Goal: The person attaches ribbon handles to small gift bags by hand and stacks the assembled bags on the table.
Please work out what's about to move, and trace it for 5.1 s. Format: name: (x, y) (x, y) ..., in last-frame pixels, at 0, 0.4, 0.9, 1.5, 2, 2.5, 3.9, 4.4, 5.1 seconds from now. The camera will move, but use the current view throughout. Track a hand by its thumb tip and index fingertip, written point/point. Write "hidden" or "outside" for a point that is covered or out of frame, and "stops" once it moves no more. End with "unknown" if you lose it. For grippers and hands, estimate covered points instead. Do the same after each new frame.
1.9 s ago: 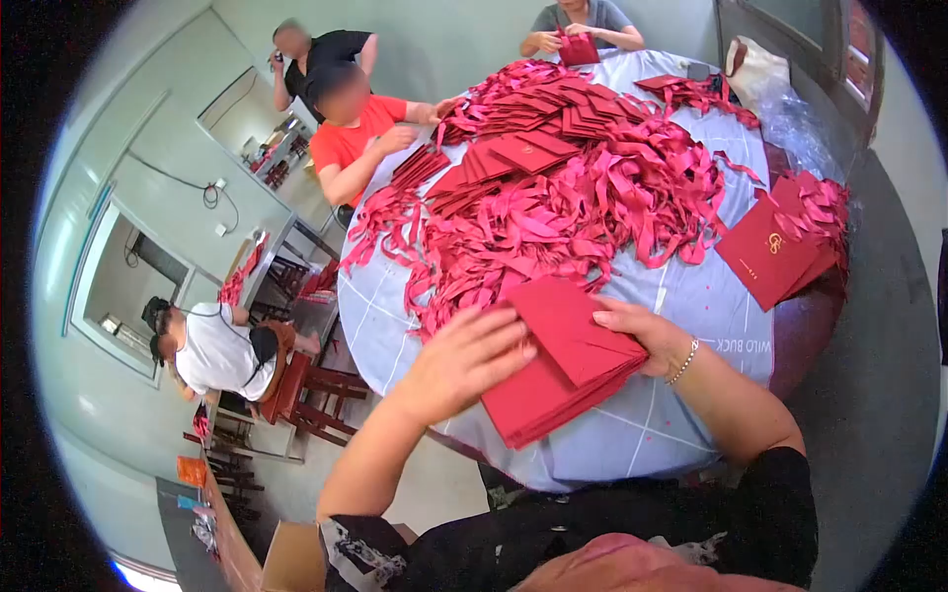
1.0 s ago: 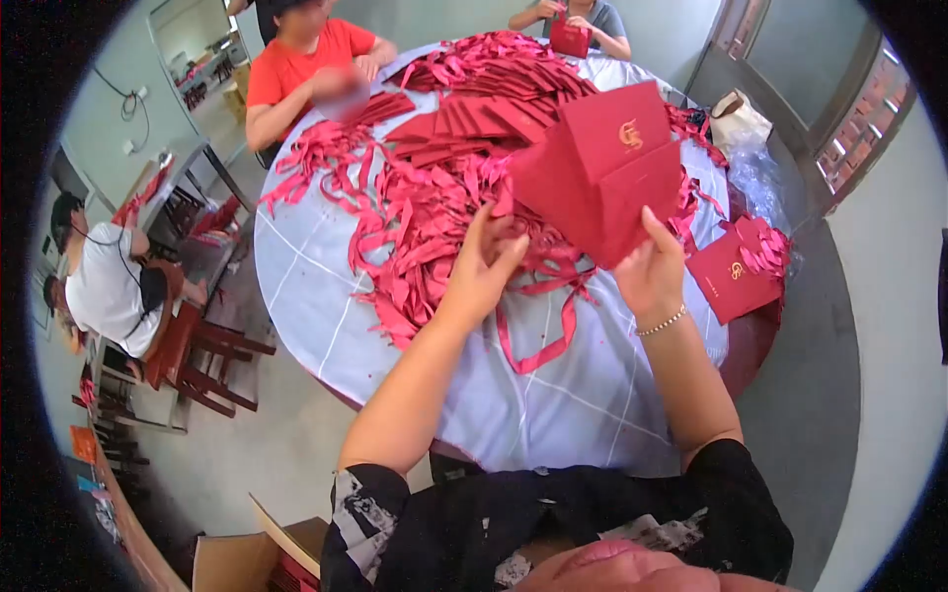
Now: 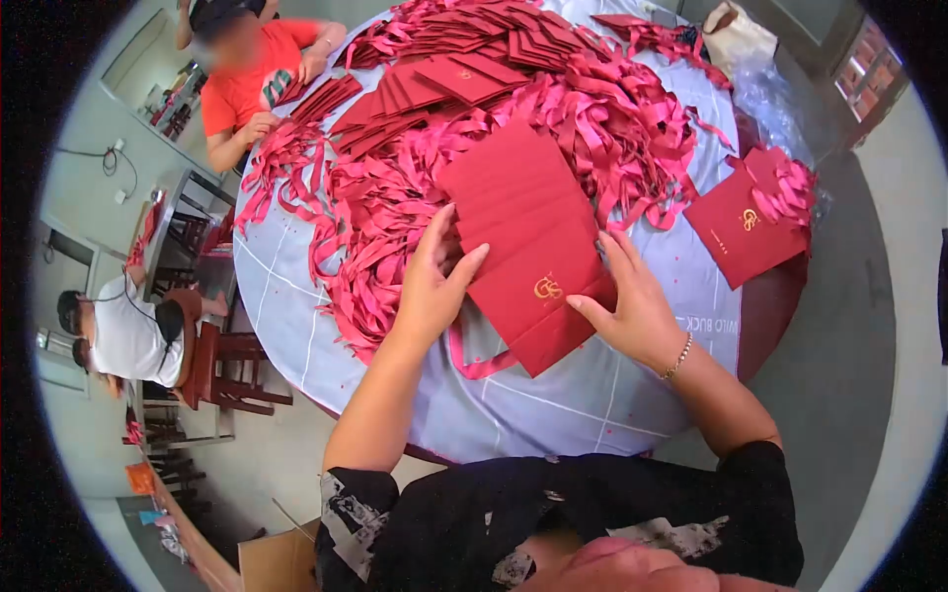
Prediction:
stack of flat red gift bags: (521, 229) (525, 220) (515, 208) stops
red gift bag with gold logo: (548, 306) (559, 314) (558, 332) (565, 342) (564, 339) (546, 340) (531, 339) (524, 339) (530, 332)
pink satin ribbon: hidden hidden hidden hidden (632, 208) (594, 274) (585, 268) stops
left hand: (483, 252)/(454, 208) (512, 304)/(496, 262) (509, 323)/(517, 295) (506, 321)/(501, 303) (504, 318)/(498, 301) (508, 324)/(501, 259) (496, 319)/(488, 294) (488, 318)/(487, 306) (489, 314)/(489, 307)
right hand: (576, 299)/(609, 236) (575, 296)/(603, 267) (568, 303)/(573, 251) (562, 257)/(568, 241) (635, 185)/(632, 191) (519, 312)/(502, 314) (515, 312)/(507, 304) (518, 304)/(518, 297) (516, 311)/(519, 304)

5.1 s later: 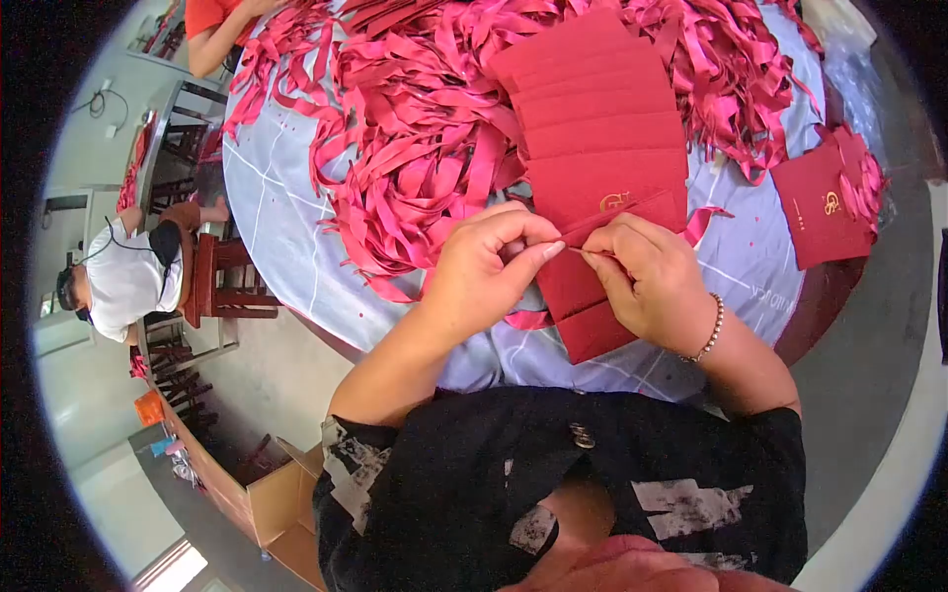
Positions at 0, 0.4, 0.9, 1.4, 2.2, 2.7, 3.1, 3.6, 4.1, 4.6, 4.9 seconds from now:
red gift bag with gold logo: (604, 289) (607, 287) (621, 279) (622, 283) (612, 308) (628, 322) (628, 325) (625, 329) (596, 291) (609, 287) (612, 292)
pink satin ribbon: (696, 222) (701, 226) (711, 228) (713, 231) (723, 240) (725, 243) (644, 310) (604, 246) (599, 239) (673, 293) (703, 320)
left hand: (551, 254)/(552, 244) (553, 250)/(553, 246) (554, 249)/(552, 244) (565, 259)/(571, 254) (568, 282)/(585, 263) (574, 317)/(597, 301) (578, 326)/(601, 308) (584, 323)/(611, 306) (533, 236)/(552, 216) (545, 228)/(552, 214) (552, 235)/(555, 216)
right hand: (591, 259)/(598, 251) (590, 261)/(596, 254) (595, 261)/(607, 254) (600, 279)/(610, 269) (608, 281)/(611, 267) (603, 273)/(611, 252) (610, 276)/(609, 266) (574, 184)/(601, 176) (621, 244)/(621, 222) (668, 296)/(679, 286) (711, 306)/(690, 308)

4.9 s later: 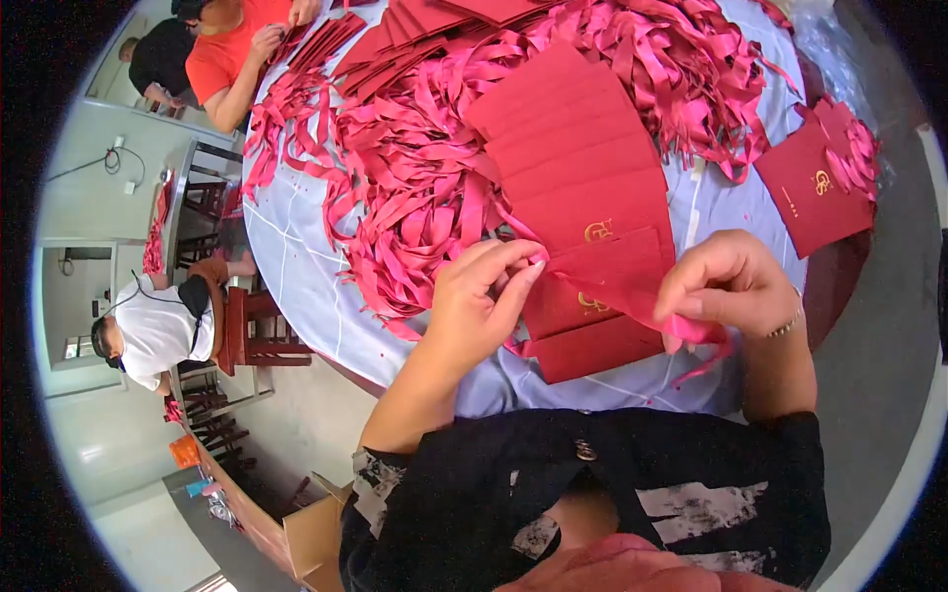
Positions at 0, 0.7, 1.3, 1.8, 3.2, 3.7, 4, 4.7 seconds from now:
red gift bag with gold logo: (595, 311) (601, 313) (603, 323) (587, 328) (586, 319) (595, 321) (600, 322) (608, 330)
pink satin ribbon: (674, 326) (689, 221) (654, 316) (635, 340) (611, 327) (616, 320) (609, 273) (630, 303)
left hand: (534, 265)/(534, 249) (524, 260)/(526, 249) (549, 275)/(541, 260) (567, 295)/(532, 263) (568, 287)/(559, 261) (577, 292)/(565, 269) (585, 311)/(584, 292) (576, 340)/(592, 305)
right hand: (681, 311)/(660, 316) (779, 174)/(775, 163) (665, 254)/(674, 251) (637, 303)/(625, 296) (607, 275)/(609, 267) (613, 266)/(619, 263) (617, 307)/(620, 290) (627, 306)/(632, 288)

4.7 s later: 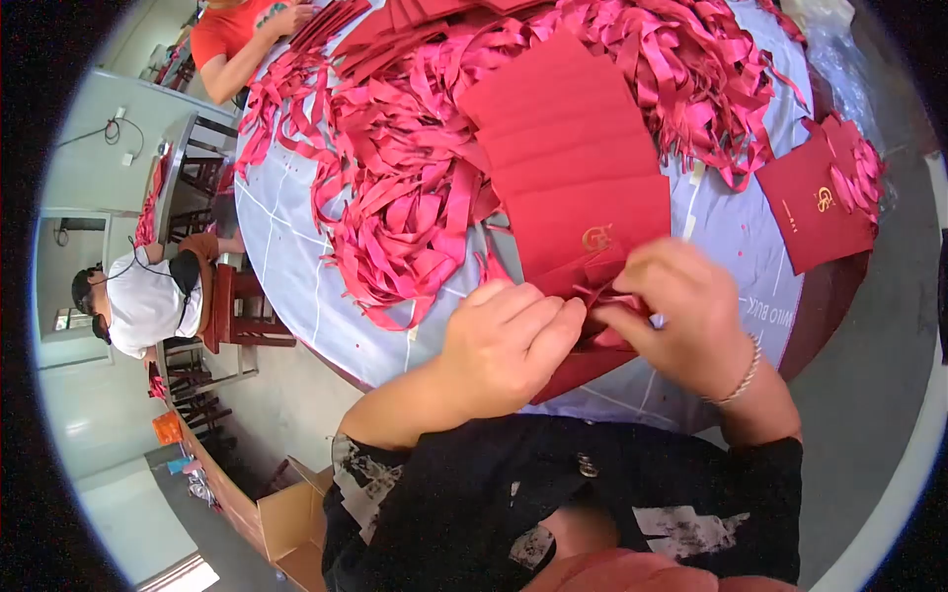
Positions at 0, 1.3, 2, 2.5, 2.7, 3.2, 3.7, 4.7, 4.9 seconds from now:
red gift bag with gold logo: (590, 334) (589, 365) (557, 369) (601, 323) (606, 320) (619, 362) (617, 363) (575, 327) (584, 293)
pink satin ribbon: (615, 308) (582, 215) (614, 243) (638, 196) (625, 211) (611, 272) (633, 265) (577, 230) (566, 206)
pink satin ribbon: hidden hidden hidden hidden hidden hidden (699, 153) (655, 199) (654, 181)
left hand: (556, 342)/(575, 306) (556, 335)/(563, 333) (501, 437)/(528, 324) (563, 311)/(584, 262) (572, 323)/(585, 262) (578, 341)/(589, 316) (577, 358)/(573, 319) (558, 310)/(549, 277) (546, 294)/(532, 267)
right hand: (612, 310)/(619, 292) (590, 134)/(578, 161) (646, 165)/(654, 192) (696, 138)/(689, 156) (679, 155)/(686, 132) (614, 247)/(610, 239) (705, 164)/(708, 160) (597, 271)/(600, 265) (617, 252)/(595, 228)

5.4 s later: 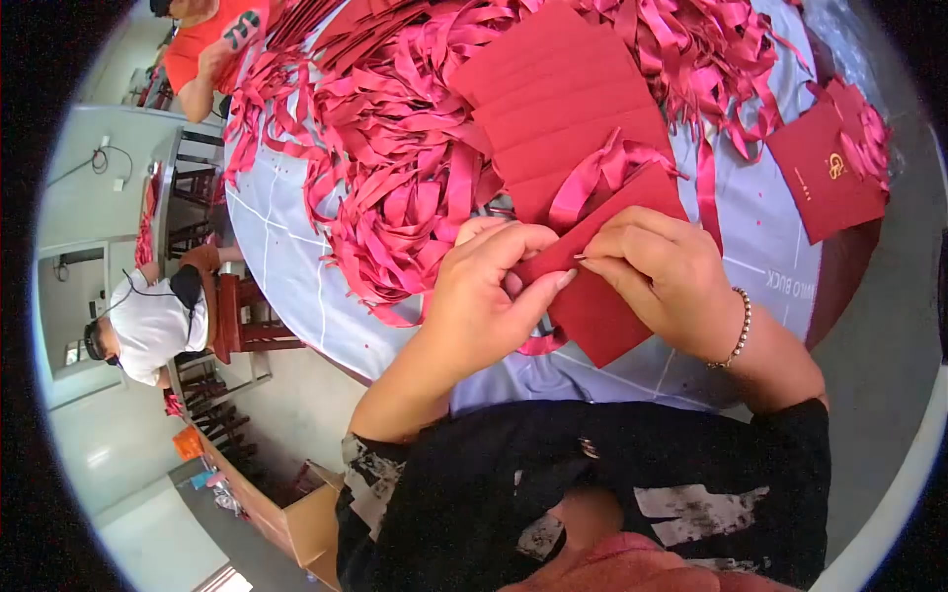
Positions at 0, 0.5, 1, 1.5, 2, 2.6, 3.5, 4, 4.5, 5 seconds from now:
red gift bag with gold logo: (607, 281) (605, 288) (603, 282) (615, 274) (628, 266) (626, 264) (602, 284) (608, 280) (585, 318) (597, 341)
pink satin ribbon: (604, 167) (608, 172) (606, 174) (611, 173) (613, 173) (612, 174) (594, 174) (602, 171) (600, 194) (608, 229)
pink satin ribbon: (707, 185) (710, 196) (706, 200) (712, 199) (713, 198) (713, 194) (702, 191) (708, 200) (691, 195) (663, 204)
left hand: (561, 282)/(554, 246) (565, 288)/(561, 255) (565, 294)/(563, 253) (567, 290)/(571, 254) (565, 296)/(574, 256) (566, 292)/(572, 255) (555, 277)/(549, 234) (569, 283)/(561, 243) (566, 285)/(572, 256) (575, 308)/(588, 291)
right hand: (593, 267)/(601, 255) (593, 282)/(604, 270) (583, 283)/(594, 271) (593, 273)/(607, 269) (596, 297)/(599, 277) (595, 294)/(598, 279) (595, 264)/(588, 244) (594, 263)/(598, 257) (595, 275)/(592, 267) (603, 284)/(616, 269)

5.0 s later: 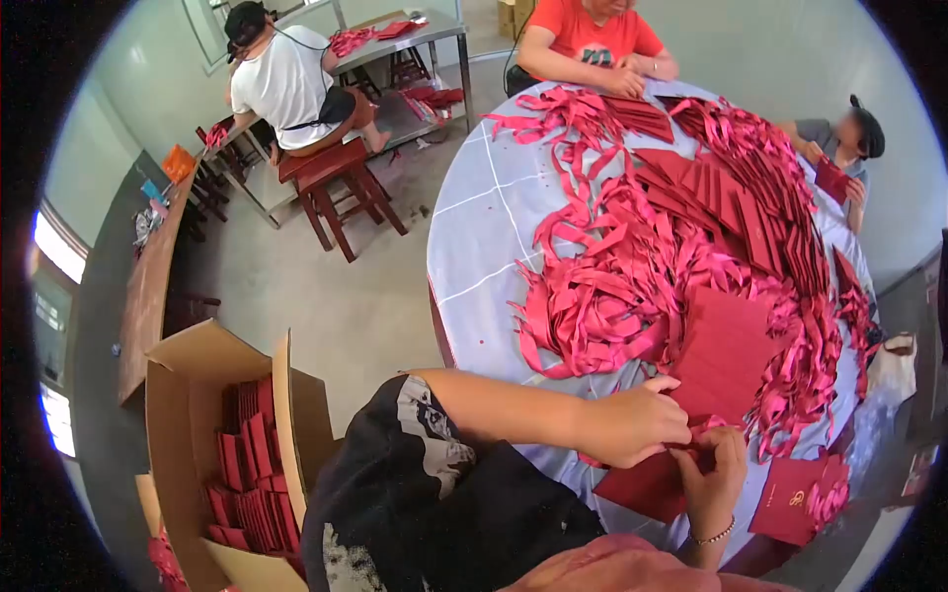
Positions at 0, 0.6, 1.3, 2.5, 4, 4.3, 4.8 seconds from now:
red gift bag with gold logo: (652, 477) (646, 487) (636, 504) (648, 463) (618, 469) (630, 452) (648, 456)
pink satin ribbon: (711, 429) (707, 437) hidden (705, 427) hidden hidden (689, 415)
pink satin ribbon: (741, 437) (698, 460) (712, 443) (666, 460) (696, 456) (676, 451) (661, 457)
left hand: (657, 452)/(677, 448) (650, 465)/(669, 465) (645, 478)/(663, 477) (665, 417)/(667, 409) (660, 465)/(671, 439) (663, 435)/(658, 420) (651, 434)/(659, 419)
right hand: (677, 452)/(699, 448) (684, 466)/(683, 461) (757, 401)/(747, 405) (657, 495)/(671, 486) (731, 466)/(750, 435) (716, 446)/(723, 424) (680, 457)/(687, 445)

